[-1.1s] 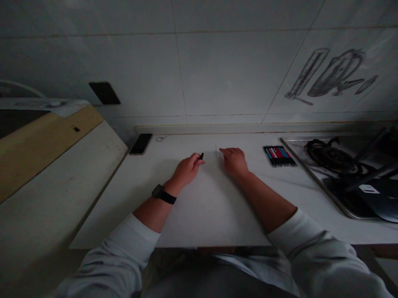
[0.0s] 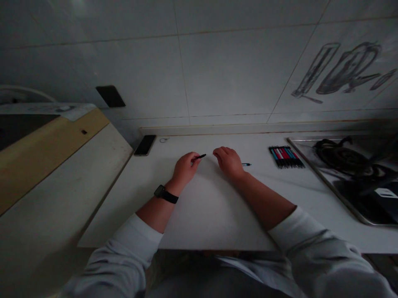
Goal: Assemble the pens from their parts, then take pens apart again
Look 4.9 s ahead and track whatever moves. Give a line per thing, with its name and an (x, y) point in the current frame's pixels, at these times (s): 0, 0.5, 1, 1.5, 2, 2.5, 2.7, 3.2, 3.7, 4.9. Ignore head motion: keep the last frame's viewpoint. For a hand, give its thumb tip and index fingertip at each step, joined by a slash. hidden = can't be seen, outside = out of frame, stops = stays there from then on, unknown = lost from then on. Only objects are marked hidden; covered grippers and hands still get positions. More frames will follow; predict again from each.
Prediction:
black pen grip section: (200, 156) (201, 158) (200, 157) (200, 158) (203, 163) (204, 159) (202, 156) (204, 160) (206, 162) (208, 165)
thin white pen refill: (211, 155) (211, 156) (210, 159) (210, 162) (210, 165) (208, 153) (207, 148) (214, 155) (216, 159) hidden
blue pen barrel: (244, 164) (244, 164) (244, 164) (244, 164) (244, 164) (244, 164) (244, 164) (233, 156) (230, 157) (220, 164)
left hand: (200, 160)/(200, 158) (201, 161)/(202, 159) (200, 160)/(201, 160) (200, 161)/(201, 160) (205, 165)/(207, 164) (203, 163)/(206, 162) (201, 161)/(203, 161) (203, 164)/(205, 162) (205, 165)/(207, 164) (205, 165)/(208, 169)
right hand: (216, 154)/(213, 155) (214, 156)/(211, 157) (214, 156)/(211, 157) (214, 156)/(211, 158) (210, 166)/(202, 161) (224, 155)/(222, 144) (239, 156)/(237, 155) (235, 157)/(233, 156) (232, 157)/(229, 157) (223, 163)/(221, 164)

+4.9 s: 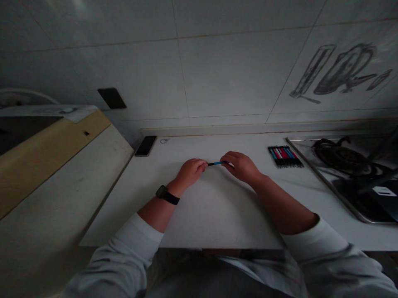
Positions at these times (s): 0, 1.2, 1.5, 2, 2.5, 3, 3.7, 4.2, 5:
black pen grip section: (208, 165) (207, 165) (209, 165) (209, 164) (210, 164) (209, 165) (209, 163) (225, 163) (239, 159)
blue pen barrel: (220, 163) (218, 163) (219, 163) (220, 162) (219, 163) (219, 163) (219, 163) (232, 150) (244, 145)
right hand: (223, 163)/(220, 164) (220, 163)/(219, 164) (221, 163)/(220, 163) (221, 163)/(220, 163) (221, 163)/(220, 163) (221, 163)/(219, 164) (222, 162)/(220, 163) (234, 147)/(231, 144) (246, 139)/(249, 134)

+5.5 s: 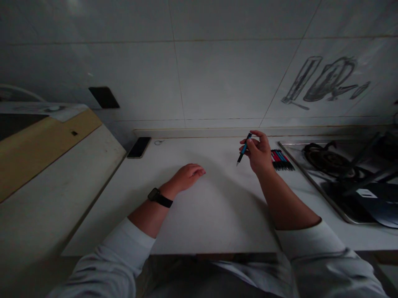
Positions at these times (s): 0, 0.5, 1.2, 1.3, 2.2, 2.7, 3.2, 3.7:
black pen grip section: (240, 158) (280, 145) (273, 152) hidden hidden hidden (266, 165) (266, 165)
blue pen barrel: (246, 144) (292, 133) (276, 141) (270, 142) hidden hidden (262, 155) (262, 155)
right hand: (248, 139)/(252, 134) (293, 130)/(300, 127) (275, 138)/(279, 133) (270, 143)/(272, 139) (261, 153)/(262, 152) (254, 146)/(249, 144) (214, 182)/(212, 179) (213, 181)/(213, 180)

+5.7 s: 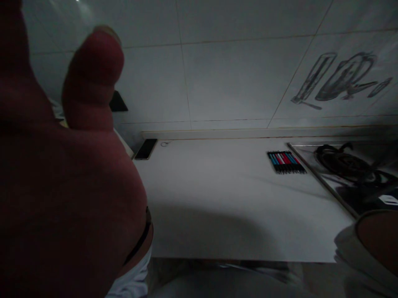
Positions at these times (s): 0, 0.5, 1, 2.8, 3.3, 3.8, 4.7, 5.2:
bunch of colored pens: (285, 162) (285, 162) (285, 162) (277, 158) (262, 160) (218, 167) (211, 183) (216, 186)

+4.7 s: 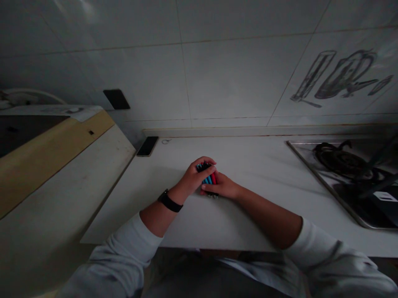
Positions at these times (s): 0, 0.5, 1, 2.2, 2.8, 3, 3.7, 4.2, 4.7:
bunch of colored pens: (210, 178) (214, 181) (212, 186) (213, 197) stops
red pen barrel: hidden hidden hidden (221, 170) (221, 160) (218, 161) (212, 164) stops
black pen grip section with refill: hidden hidden hidden (227, 184) (230, 174) (230, 173) (225, 159) (224, 161) (224, 164)
left hand: (214, 168)/(214, 164) (217, 171)/(215, 163) (217, 170)/(214, 175) (218, 177)/(213, 177) (219, 178)/(216, 177) (221, 178)/(216, 175) (207, 168)/(207, 166) (206, 165)/(206, 163) (206, 164)/(208, 163)
right hand: (201, 188)/(201, 186) (206, 184)/(207, 183) (206, 188)/(216, 189) (218, 176)/(223, 181) (222, 164)/(222, 169) (223, 163)/(220, 169) (227, 160)/(225, 159) (226, 161)/(225, 161) (226, 160)/(226, 169)

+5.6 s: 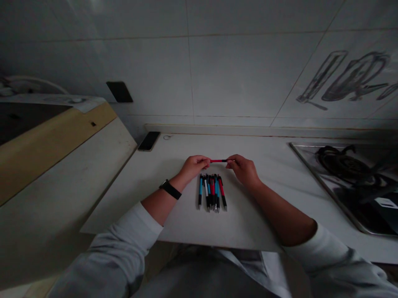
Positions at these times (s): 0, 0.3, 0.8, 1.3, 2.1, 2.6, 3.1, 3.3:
red pen barrel: (213, 161) (212, 161) (213, 160) (211, 160) (212, 162) (212, 164) (210, 160) (204, 158)
left hand: (211, 161)/(211, 163) (210, 162)/(211, 160) (210, 161)/(211, 160) (208, 160)/(209, 159) (210, 163)/(211, 161) (211, 164)/(212, 162) (208, 160)/(207, 160) (204, 157)/(203, 157)
right hand: (229, 162)/(227, 163) (229, 162)/(228, 166) (228, 162)/(226, 163) (226, 163)/(225, 163) (224, 166)/(223, 168) (223, 168)/(221, 167) (226, 165)/(224, 165) (231, 163)/(228, 163)

